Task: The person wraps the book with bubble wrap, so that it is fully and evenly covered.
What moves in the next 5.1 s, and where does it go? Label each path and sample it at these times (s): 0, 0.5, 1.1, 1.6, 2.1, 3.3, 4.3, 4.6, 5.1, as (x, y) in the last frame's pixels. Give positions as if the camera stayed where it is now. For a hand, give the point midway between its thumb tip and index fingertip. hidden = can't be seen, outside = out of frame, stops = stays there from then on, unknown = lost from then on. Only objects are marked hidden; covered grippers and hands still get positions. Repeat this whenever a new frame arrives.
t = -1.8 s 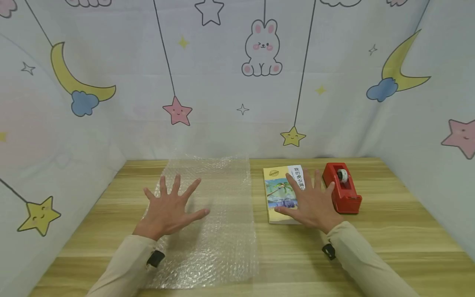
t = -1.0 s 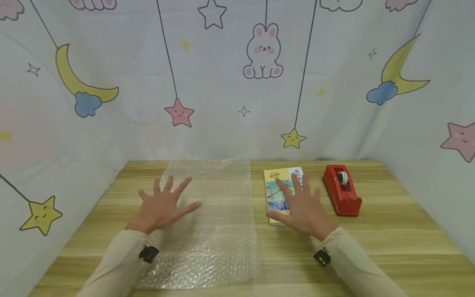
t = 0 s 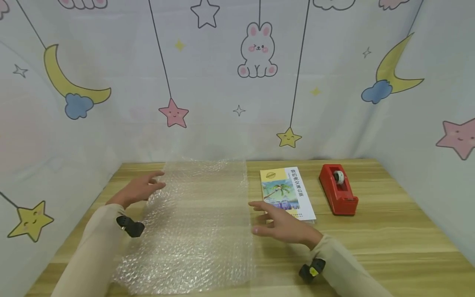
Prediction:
clear bubble wrap sheet: (199, 219) (198, 219) (197, 219) (193, 219) (190, 217) (189, 214) stops
left hand: (163, 178) (156, 190) (153, 196) (144, 205) (137, 211) (138, 211) (166, 184) (179, 179) (194, 179)
right hand: (246, 213) (241, 226) (242, 227) (247, 219) (254, 216) (256, 201) (262, 194) (267, 193) (271, 193)

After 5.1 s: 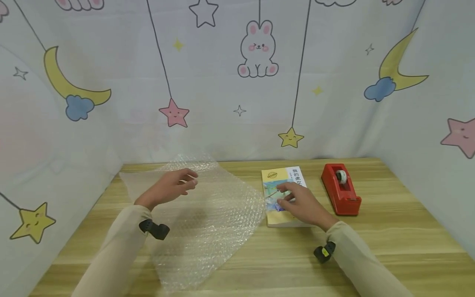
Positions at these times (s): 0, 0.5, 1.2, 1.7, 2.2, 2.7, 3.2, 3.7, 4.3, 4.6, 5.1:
yellow and white paperback book: (287, 195) (287, 195) (287, 195) (287, 195) (287, 195) (287, 195) (287, 195) (288, 196) (292, 193) (291, 192) (290, 180)
left hand: (195, 180) (209, 179) (234, 174) (248, 175) (257, 178) (262, 178) (265, 179) (267, 180) (280, 179) (278, 175) (275, 165)
right hand: (273, 193) (280, 193) (292, 194) (297, 197) (298, 204) (297, 206) (295, 209) (295, 210) (297, 210) (297, 206) (299, 192)

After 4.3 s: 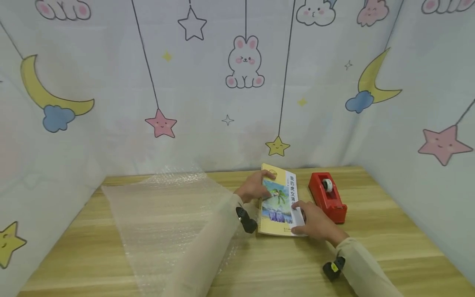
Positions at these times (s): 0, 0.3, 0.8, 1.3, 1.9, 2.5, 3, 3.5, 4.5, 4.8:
yellow and white paperback book: (281, 201) (280, 201) (279, 188) (267, 188) (248, 192) (225, 195) (204, 197) (189, 202) (178, 206) (178, 206)
left hand: (268, 187) (266, 184) (263, 174) (249, 175) (231, 179) (210, 182) (188, 184) (173, 188) (164, 193) (164, 195)
right hand: (286, 219) (286, 214) (287, 200) (275, 198) (258, 199) (235, 202) (215, 204) (203, 208) (192, 216) (191, 219)

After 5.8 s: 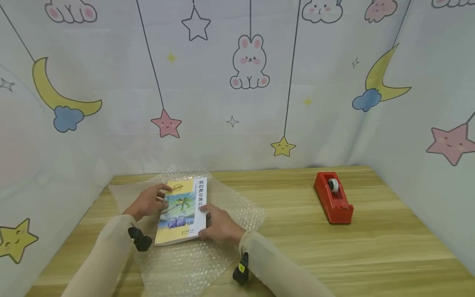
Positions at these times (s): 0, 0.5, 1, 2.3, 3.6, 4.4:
right hand: (197, 221) (198, 221) (197, 222) (196, 224) (182, 286) (192, 274)

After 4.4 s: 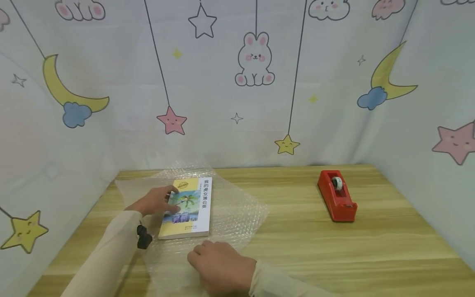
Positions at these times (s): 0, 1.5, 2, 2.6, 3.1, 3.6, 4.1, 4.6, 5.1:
clear bubble wrap sheet: (189, 219) (189, 208) stops
left hand: (177, 201) (166, 202) (171, 200) (173, 209) (173, 209) (173, 209) (173, 208) (171, 175) (169, 166)
right hand: (197, 268) (203, 210) (205, 207) (206, 207) (202, 209) (198, 215) stops

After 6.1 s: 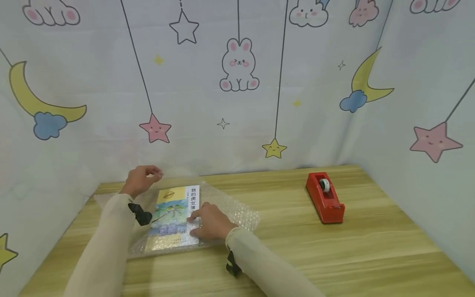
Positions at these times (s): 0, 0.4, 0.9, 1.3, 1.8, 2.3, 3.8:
left hand: (161, 175) (160, 184) (160, 198) (161, 204) (162, 205) (157, 203) (92, 202)

